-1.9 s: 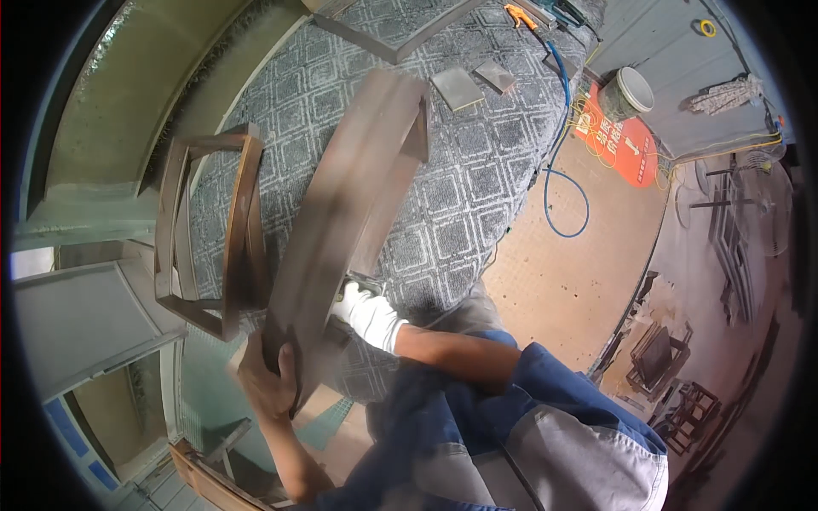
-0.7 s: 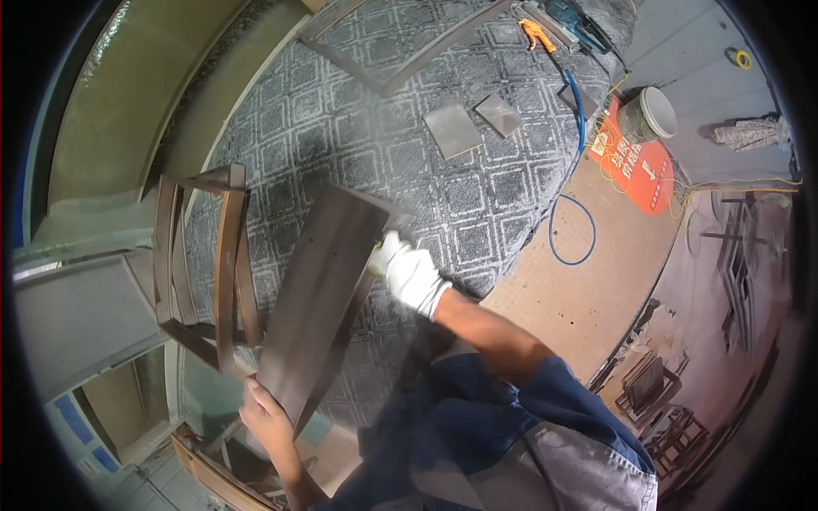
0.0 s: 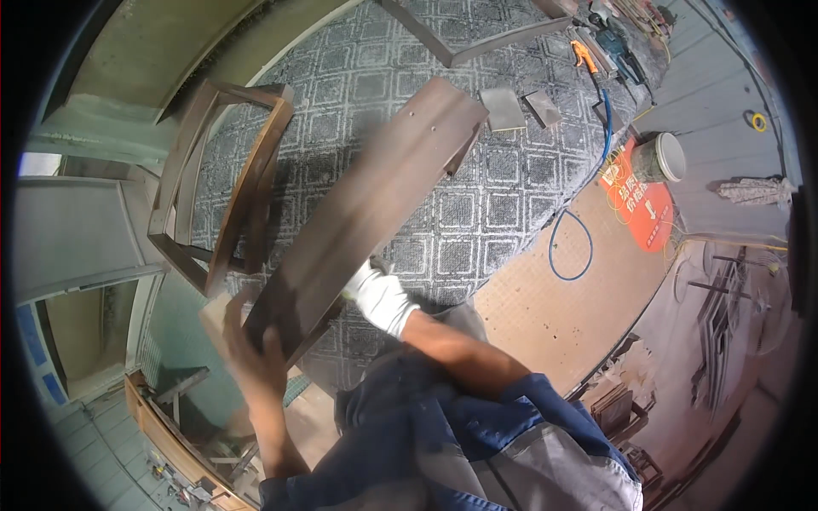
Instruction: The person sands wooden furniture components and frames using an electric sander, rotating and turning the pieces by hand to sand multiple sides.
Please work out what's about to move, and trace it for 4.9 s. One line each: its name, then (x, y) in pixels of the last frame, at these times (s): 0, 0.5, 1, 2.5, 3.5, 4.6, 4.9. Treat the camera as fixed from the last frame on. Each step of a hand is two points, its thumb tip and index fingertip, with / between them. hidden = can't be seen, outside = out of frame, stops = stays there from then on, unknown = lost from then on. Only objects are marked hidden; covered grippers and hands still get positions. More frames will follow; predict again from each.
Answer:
green and black electric sander: (350, 286) (364, 253) (393, 297) hidden (392, 193) (390, 203) (370, 251)
rectangular wooden frame: (364, 224) (355, 216) (311, 247) (251, 250) (316, 183) (309, 198) (328, 209)
left hand: (256, 329)/(238, 301) (305, 362)/(280, 340) (250, 389)/(188, 346) (267, 300)/(179, 202) (230, 369)/(168, 238) (223, 386)/(152, 293) (251, 362)/(208, 329)
right hand: (355, 284)/(343, 275) (362, 258)/(352, 244) (389, 318)/(370, 282) (345, 244)/(343, 226) (399, 214)/(373, 193) (394, 215)/(374, 194) (374, 263)/(350, 244)

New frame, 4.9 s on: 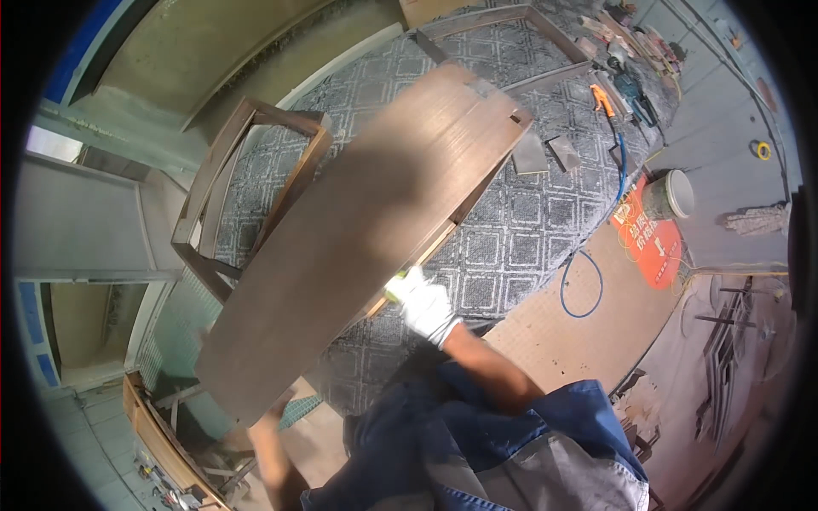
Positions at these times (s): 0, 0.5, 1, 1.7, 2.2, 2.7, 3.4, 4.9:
green and black electric sander: (397, 285) (445, 315) hidden hidden hidden hidden (412, 266) (449, 223)
rectangular wooden frame: (364, 243) (391, 233) (412, 252) (361, 321) (379, 310) (386, 293) (428, 231) (426, 246)
left hand: (280, 383)/(236, 347) (353, 355)/(304, 306) (420, 284)/(383, 230) (323, 343)/(310, 319) (317, 346)/(308, 323) (336, 356)/(310, 324) (391, 319)/(347, 260) (396, 306)/(355, 244)
right hand: (400, 296)/(378, 277) (447, 327)/(445, 287) (421, 269)/(419, 252) (359, 332)/(348, 314) (370, 321)/(361, 303) (362, 324)/(357, 310) (419, 267)/(401, 255) (439, 230)/(430, 217)

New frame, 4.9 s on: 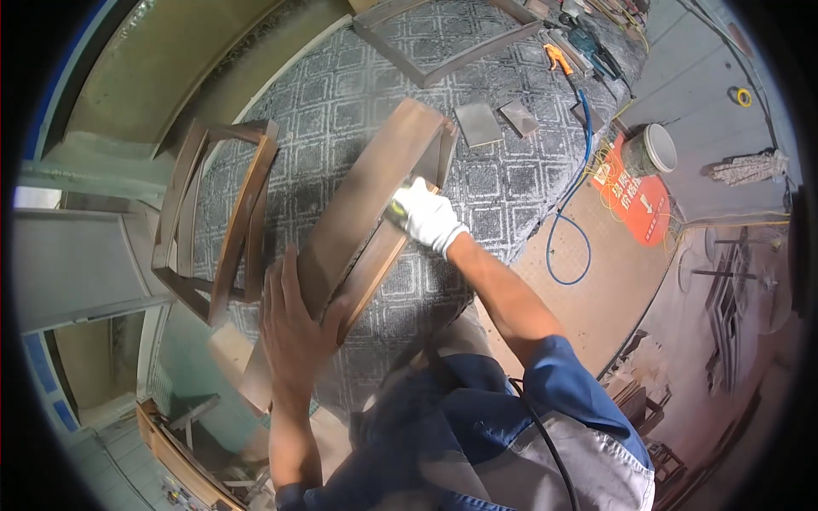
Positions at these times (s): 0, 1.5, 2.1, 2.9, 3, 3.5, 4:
green and black electric sander: (401, 207) (383, 142) (486, 260) (332, 378) (312, 366) (268, 279) (287, 267)
rectangular wooden frame: (360, 236) (379, 265) (384, 263) (374, 268) (373, 266) (369, 273) (367, 273)
left hand: (341, 301)/(288, 246) (297, 328)/(276, 330) (322, 352)/(320, 342) (320, 362)/(345, 338) (328, 362)/(356, 337) (368, 357)/(358, 344) (385, 342)/(353, 327)
right hand: (392, 215)/(382, 204) (392, 145)/(369, 119) (497, 276)/(479, 247) (347, 392)/(321, 389) (326, 373)/(300, 369) (274, 280)/(248, 268) (301, 272)/(272, 249)

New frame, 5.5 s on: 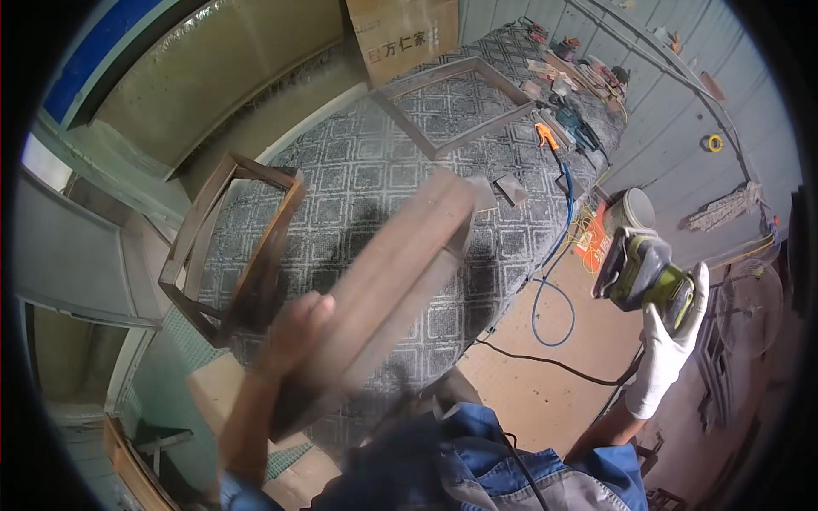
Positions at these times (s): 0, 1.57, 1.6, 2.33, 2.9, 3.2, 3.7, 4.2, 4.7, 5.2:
green and black electric sander: (645, 275) (481, 248) (488, 255) (511, 301) (437, 373) (381, 420) (356, 448) (335, 392) (322, 375) (275, 307)
rectangular wooden frame: (377, 294) (386, 308) (387, 311) (380, 317) (384, 312) (381, 318) (375, 323) (372, 318) stops
left hand: (329, 307)/(323, 314) (429, 386)/(418, 378) (428, 387)/(417, 378) (329, 423)/(331, 422) (339, 406)/(331, 395) (340, 398)/(337, 389) (320, 389)/(344, 384) (350, 406)/(369, 398) (370, 403)/(357, 392) (368, 398)/(356, 388)
right hand: (644, 308)/(691, 267) (489, 261)/(475, 233) (496, 269)/(482, 241) (516, 319)/(517, 286) (445, 391)/(428, 370) (391, 434)/(370, 422) (368, 456)/(342, 445) (351, 396)/(324, 394) (337, 377)/(310, 375) (286, 311)/(257, 292)

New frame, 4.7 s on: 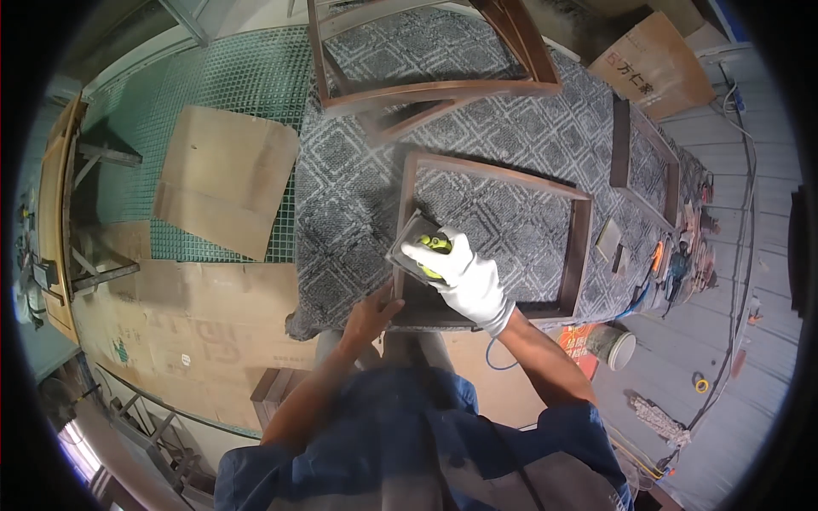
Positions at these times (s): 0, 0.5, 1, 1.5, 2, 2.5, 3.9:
green and black electric sander: (424, 252) (454, 146) (502, 175) (582, 201) (616, 253) (576, 330) (575, 313)
rectangular wooden frame: (492, 243) (488, 240) (495, 247) (480, 248) (490, 241) (571, 241) (663, 171)
left hand: (401, 303)/(390, 278) (404, 297)/(395, 275) (404, 262)/(398, 255) (372, 273)/(368, 268) (422, 321)/(429, 305) (485, 335)/(481, 319) (445, 111)/(441, 76)
right hand: (434, 267)/(416, 243) (455, 160)/(459, 115) (497, 181)/(515, 144) (578, 207)/(601, 181) (614, 263)/(637, 247) (572, 339)/(596, 329) (566, 329)/(592, 312)

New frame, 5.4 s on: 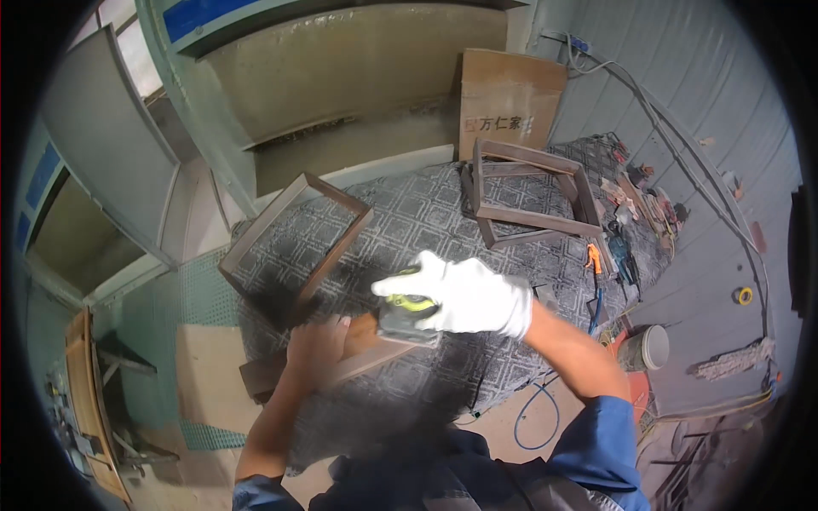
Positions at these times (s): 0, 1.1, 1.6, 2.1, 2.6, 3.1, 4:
green and black electric sander: (409, 310) (356, 331) (235, 385) (235, 381) (449, 297) (257, 355) (564, 300)
rectangular wooden frame: (351, 351) (343, 352) (345, 346) (346, 342) (356, 348) (402, 318) (307, 319)
left hand: (344, 323)/(335, 333) (266, 367)/(246, 340) (303, 379)/(266, 350) (303, 383)/(271, 353) (280, 385)/(259, 358) (280, 385)/(261, 368) (365, 310)/(361, 267)
right hand: (425, 321)/(388, 283) (359, 340)/(323, 311) (253, 385)/(212, 365) (253, 387)/(213, 362) (470, 312)/(441, 266) (286, 356)/(273, 335) (570, 315)/(596, 258)

